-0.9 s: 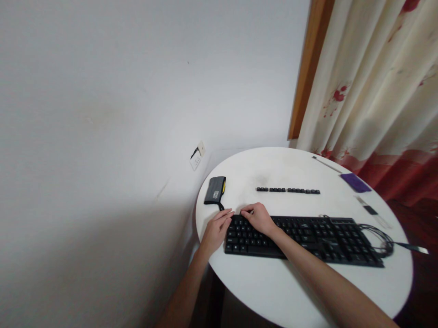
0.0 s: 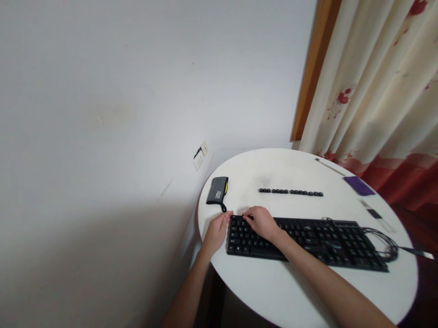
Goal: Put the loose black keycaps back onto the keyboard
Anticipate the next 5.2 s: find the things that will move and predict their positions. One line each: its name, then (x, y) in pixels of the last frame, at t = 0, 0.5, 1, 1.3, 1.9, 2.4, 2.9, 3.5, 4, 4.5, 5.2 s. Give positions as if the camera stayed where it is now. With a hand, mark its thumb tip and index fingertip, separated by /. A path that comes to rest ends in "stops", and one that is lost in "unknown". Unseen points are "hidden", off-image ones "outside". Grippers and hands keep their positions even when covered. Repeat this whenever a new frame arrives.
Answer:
black keycap: (261, 190) (261, 190) (261, 190) (261, 190) (258, 188) (249, 210) (249, 214) stops
black keycap: (265, 190) (265, 190) (265, 190) (265, 190) (262, 190) (256, 210) (254, 214) (253, 216) stops
left hand: (228, 215)/(234, 213) (229, 216)/(235, 213) (235, 206)/(237, 201) (257, 190)/(257, 185) (258, 192)/(259, 192) (250, 213)/(251, 210) (252, 217)/(252, 216) (252, 217)/(252, 218) (251, 219)/(255, 218) (250, 220)/(254, 220) (243, 220)/(248, 214)
right hand: (245, 217)/(242, 220) (236, 225)/(243, 225) (258, 207)/(256, 204) (271, 188)/(270, 185) (263, 190)/(263, 193) (257, 212)/(256, 213) (256, 215)/(254, 217) (255, 217)/(253, 216) (255, 218)/(253, 218) (255, 220)/(253, 221) (260, 215)/(258, 218)

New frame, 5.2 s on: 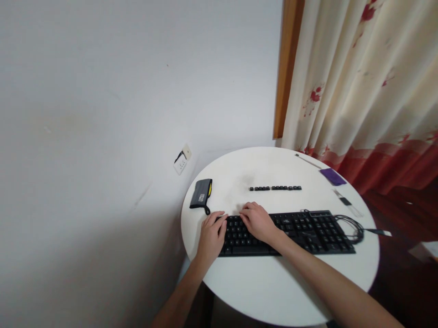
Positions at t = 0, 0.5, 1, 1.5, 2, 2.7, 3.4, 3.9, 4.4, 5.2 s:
black keycap: (251, 189) (251, 189) (251, 189) (251, 189) (254, 186) (244, 207) (241, 213) (242, 214) stops
black keycap: (257, 189) (257, 189) (257, 189) (257, 189) (257, 189) (247, 207) (244, 212) (246, 213) (246, 215) (246, 217)
left hand: (224, 222)/(230, 216) (238, 229)/(237, 216) (241, 231)/(238, 218) (245, 197)/(246, 190) (257, 190)/(258, 185) (250, 211)/(251, 208) (245, 215)/(245, 214) (242, 215)/(245, 215) (244, 217)/(245, 217) (243, 224)/(246, 217)
right hand: (241, 215)/(240, 218) (246, 211)/(244, 214) (246, 210)/(245, 214) (251, 210)/(252, 214) (256, 204)/(257, 207) (249, 208)/(246, 207) (248, 215)/(243, 215) (250, 214)/(246, 215) (250, 216)/(246, 216) (248, 220)/(252, 222)

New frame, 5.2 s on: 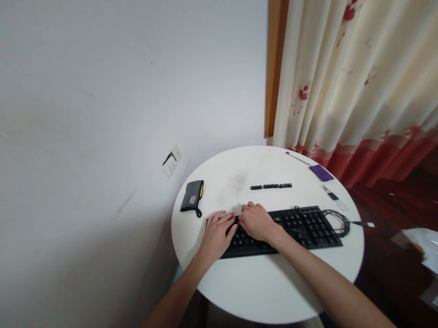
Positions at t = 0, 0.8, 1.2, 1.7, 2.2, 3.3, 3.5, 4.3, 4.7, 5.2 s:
black keycap: (253, 188) (253, 188) (253, 188) (253, 188) (253, 188) (252, 186) (252, 186) (243, 207) (243, 210) (244, 211)
black keycap: (256, 188) (256, 188) (256, 188) (256, 188) (256, 188) (256, 188) (256, 188) (246, 205) (246, 209) (250, 209)
left hand: (234, 225)/(238, 218) (234, 227)/(234, 216) (239, 231)/(236, 218) (237, 231)/(236, 218) (237, 230)/(236, 218) (256, 190)/(256, 182) (256, 190)/(257, 187) (248, 211)/(250, 207) (246, 213)/(249, 209) (246, 213)/(248, 211)
right hand: (240, 221)/(244, 222) (241, 212)/(241, 214) (239, 214)/(241, 216) (239, 215)/(241, 216) (239, 215)/(241, 216) (268, 187)/(267, 192) (268, 187)/(268, 192) (249, 209)/(245, 206) (253, 209)/(245, 209) (252, 208)/(249, 208)

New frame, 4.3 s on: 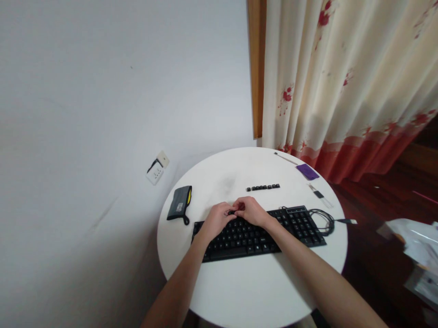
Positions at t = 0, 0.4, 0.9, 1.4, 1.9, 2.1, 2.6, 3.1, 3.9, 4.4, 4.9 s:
black keycap: (236, 210) (237, 213) (240, 213) (240, 214) (239, 215) (238, 216) stops
left hand: (236, 217)/(238, 212) (234, 219)/(237, 214) (234, 218)/(236, 216) stops

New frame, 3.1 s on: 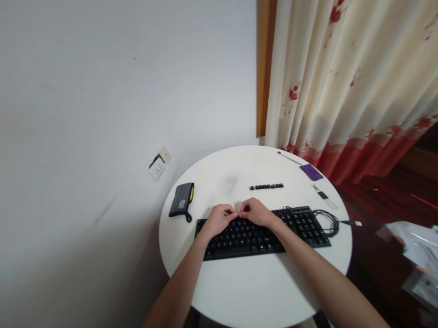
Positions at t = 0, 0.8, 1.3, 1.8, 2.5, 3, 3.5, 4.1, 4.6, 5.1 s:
black keycap: (252, 188) (252, 188) (252, 188) (252, 188) (252, 188) (252, 185) (250, 191) (246, 209) (246, 213) (248, 214)
black keycap: (257, 187) (257, 187) (257, 187) (257, 187) (257, 187) (257, 187) (257, 190) (252, 207) (252, 211) (251, 213)
left hand: (237, 214)/(239, 217) (239, 215)/(239, 217) (237, 213)/(239, 217) (239, 214)/(239, 215) (247, 193)/(247, 191) (257, 189)/(258, 185) (253, 194)/(254, 191) (250, 213)/(251, 208) (249, 217)/(250, 212) (249, 217)/(250, 212)
right hand: (240, 215)/(241, 216) (241, 216)/(242, 216) (242, 214)/(243, 216) (242, 215)/(243, 216) (263, 184)/(261, 190) (278, 176)/(272, 181) (259, 189)/(258, 188) (255, 209)/(250, 208) (254, 211)/(252, 214) (254, 213)/(252, 214)

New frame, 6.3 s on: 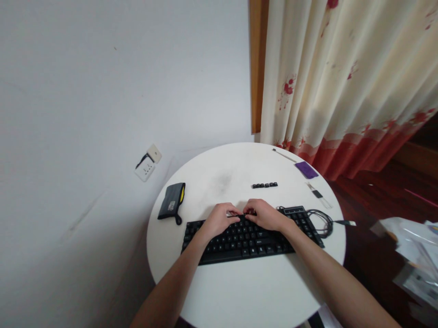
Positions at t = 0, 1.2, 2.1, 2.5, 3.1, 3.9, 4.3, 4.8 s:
black keycap: (254, 186) (254, 186) (254, 186) (254, 186) (255, 184) (248, 204) (248, 207) (251, 212)
black keycap: (258, 186) (258, 186) (258, 186) (258, 186) (258, 186) (251, 202) (256, 199) (258, 207)
left hand: (240, 220)/(243, 216) (240, 216)/(241, 218) (241, 216)/(240, 218) (241, 207)/(241, 208) (259, 188)/(258, 183) (254, 207)/(256, 205) (252, 211)/(253, 205) (253, 213)/(254, 214)
right hand: (247, 217)/(244, 217) (245, 216)/(247, 217) (245, 215)/(249, 216) (251, 204)/(255, 211) (285, 175)/(282, 186) (255, 207)/(255, 205) (258, 200)/(253, 197) (259, 207)/(258, 210)

